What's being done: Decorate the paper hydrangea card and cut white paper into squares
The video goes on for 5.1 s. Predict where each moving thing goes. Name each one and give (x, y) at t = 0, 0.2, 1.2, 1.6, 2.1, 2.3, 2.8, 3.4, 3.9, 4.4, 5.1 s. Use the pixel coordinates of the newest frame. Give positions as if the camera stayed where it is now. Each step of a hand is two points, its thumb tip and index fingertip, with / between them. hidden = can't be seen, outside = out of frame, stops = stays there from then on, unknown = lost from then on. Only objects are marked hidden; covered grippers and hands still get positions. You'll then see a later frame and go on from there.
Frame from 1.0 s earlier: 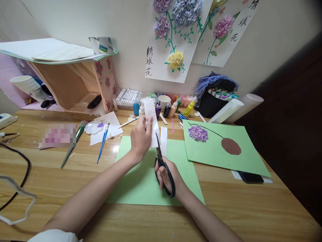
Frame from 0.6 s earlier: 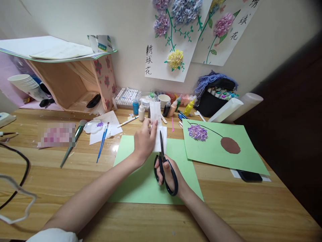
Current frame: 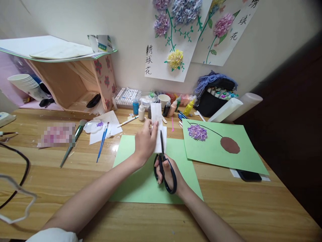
black-handled scissors: (163, 158) (165, 158) (167, 157) (167, 155) (165, 157) (165, 156) (165, 156) (165, 154) (166, 153) (168, 151) (170, 151)
folded white paper strip: (157, 127) (159, 129) (161, 132) (161, 132) (158, 137) (158, 138) (159, 139) (160, 141) (161, 143) (162, 145) (164, 149)
left hand: (157, 123)/(156, 129) (159, 126)/(157, 130) (161, 128)/(159, 134) (162, 127)/(159, 134) (158, 125)/(156, 131) (158, 127)/(157, 132) (158, 127)/(159, 137) (161, 129)/(163, 136) (162, 130)/(164, 140) (165, 131)/(166, 143) (167, 133)/(164, 146)
right hand: (165, 160)/(156, 165) (166, 158)/(158, 164) (168, 157)/(159, 163) (163, 156)/(160, 161) (164, 157)/(157, 162) (162, 156)/(158, 163) (162, 156)/(158, 163) (162, 154)/(158, 161) (161, 153)/(159, 159) (165, 151)/(160, 159) (168, 150)/(159, 158)

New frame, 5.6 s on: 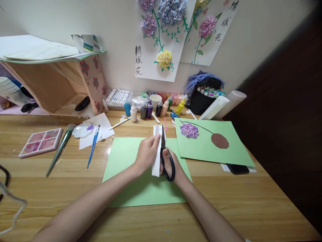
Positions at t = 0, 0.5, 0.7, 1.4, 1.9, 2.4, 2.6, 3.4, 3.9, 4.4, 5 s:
black-handled scissors: (164, 150) (167, 147) (171, 147) (184, 143) (179, 145) (176, 141) (174, 142) (143, 157) stops
folded white paper strip: (156, 151) (156, 148) (139, 144) (133, 148) (133, 148) (132, 146) (132, 145) (115, 125) (123, 135) (123, 134) (121, 137)
thin white paper sliver: hidden (174, 140) (174, 140) (162, 133) (140, 90) (138, 97) stops
left hand: (160, 135)/(158, 148) (156, 132)/(159, 140) (148, 132)/(145, 137) (152, 137)/(147, 138) (132, 87)/(134, 85) (139, 144)/(135, 139) (140, 143)/(138, 143) (123, 124)/(118, 135) (131, 134)/(127, 144) (131, 132)/(123, 141) (131, 134)/(122, 141)
right hand: (163, 149)/(155, 158) (163, 146)/(161, 155) (170, 145)/(165, 154) (188, 142)/(175, 149) (180, 141)/(171, 149) (173, 138)/(168, 144) (170, 141)/(166, 145) (149, 153)/(136, 164) (145, 155)/(138, 164) (140, 159)/(141, 164) (145, 157)/(141, 164)

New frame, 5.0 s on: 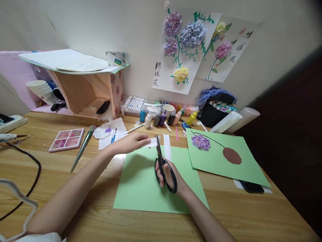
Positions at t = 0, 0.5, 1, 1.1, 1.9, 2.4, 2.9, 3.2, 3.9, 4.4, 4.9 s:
folded white paper strip: (149, 143) (149, 140) (150, 139) (152, 138) (152, 140) (152, 140) (152, 142) (151, 142) (149, 135) (153, 141) (152, 139)
left hand: (153, 140)/(143, 145) (152, 137)/(142, 144) (152, 134)/(144, 144) (152, 134)/(143, 145) (153, 140)/(142, 146) (154, 138)/(142, 144) (154, 140)/(144, 146) (153, 139)/(142, 145) (148, 132)/(139, 140) (153, 137)/(145, 145) (151, 137)/(142, 144)
right hand: (165, 163)/(157, 169) (166, 161)/(156, 169) (161, 166)/(153, 173) (160, 165)/(155, 172) (163, 164)/(156, 171) (160, 164)/(158, 170) (163, 164)/(157, 170) (160, 164)/(158, 170) (167, 164)/(151, 176) (164, 164)/(154, 173) (162, 164)/(157, 170)

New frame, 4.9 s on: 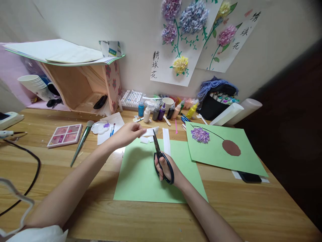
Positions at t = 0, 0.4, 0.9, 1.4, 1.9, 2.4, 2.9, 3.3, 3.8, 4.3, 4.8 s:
black-handled scissors: (159, 155) (159, 155) (160, 153) (156, 158) (157, 158) (157, 157) (166, 150) (188, 142) (185, 144) (164, 156) (165, 157)
folded white paper strip: (167, 143) (167, 143) (167, 143) (167, 143) (167, 143) (167, 143) (167, 143) (169, 143) (166, 147) (151, 128) (156, 134)
left hand: (149, 130)/(140, 137) (151, 133)/(143, 139) (150, 131)/(143, 138) (151, 129)/(145, 133) (153, 131)/(146, 136) (155, 134)/(148, 139) (145, 133)/(140, 133) (170, 139)/(165, 133) (167, 142)/(161, 146) (155, 128)/(147, 134) (157, 134)/(149, 139)
right hand: (160, 157)/(156, 163) (164, 156)/(154, 163) (160, 155)/(155, 162) (162, 159)/(151, 166) (156, 161)/(153, 166) (160, 161)/(152, 165) (178, 145)/(159, 157) (205, 138)/(181, 147) (181, 140)/(173, 147) (175, 154)/(158, 167) (172, 155)/(160, 165)

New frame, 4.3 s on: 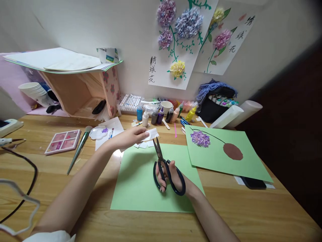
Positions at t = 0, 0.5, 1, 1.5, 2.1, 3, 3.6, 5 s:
black-handled scissors: (162, 163) (163, 163) (162, 163) (163, 162) (166, 158) (164, 160) (165, 160) (180, 148)
folded white paper strip: (146, 136) (152, 143) (152, 140) (155, 145) (154, 145) (154, 131) (156, 140) (168, 145)
left hand: (152, 134)/(144, 140) (155, 140)/(147, 145) (154, 137)/(146, 144) (156, 141)/(148, 148) (158, 140)/(149, 147) (149, 129)/(140, 135) (154, 135)/(145, 141) (161, 140)/(151, 147)
right hand: (173, 161)/(157, 174) (170, 162)/(159, 172) (165, 165)/(159, 171) (168, 164)/(160, 171) (168, 156)/(160, 164) (172, 162)/(158, 168) (163, 165)/(160, 168) (180, 146)/(170, 153)

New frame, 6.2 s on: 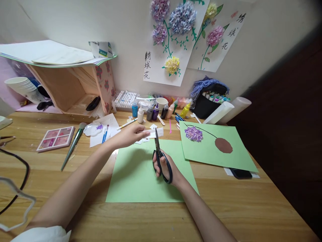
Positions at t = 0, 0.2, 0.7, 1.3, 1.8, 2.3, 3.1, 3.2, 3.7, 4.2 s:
black-handled scissors: (158, 153) (159, 153) (165, 147) (163, 151) (157, 156) (157, 155) (170, 145) (168, 135) (164, 138) (166, 139)
left hand: (152, 132)/(144, 139) (153, 133)/(144, 140) (153, 134)/(145, 142) (151, 128)/(145, 135) (154, 132)/(147, 139) (153, 131)/(147, 139) (145, 129)/(145, 127) (151, 148)/(161, 146) unknown
right hand: (161, 157)/(154, 161) (159, 156)/(155, 161) (163, 145)/(157, 153) (165, 147)/(153, 154) (159, 156)/(150, 163) (156, 159)/(152, 164) (171, 141)/(162, 153) (166, 144)/(167, 148) (166, 143)/(169, 140) (168, 143)/(171, 141)

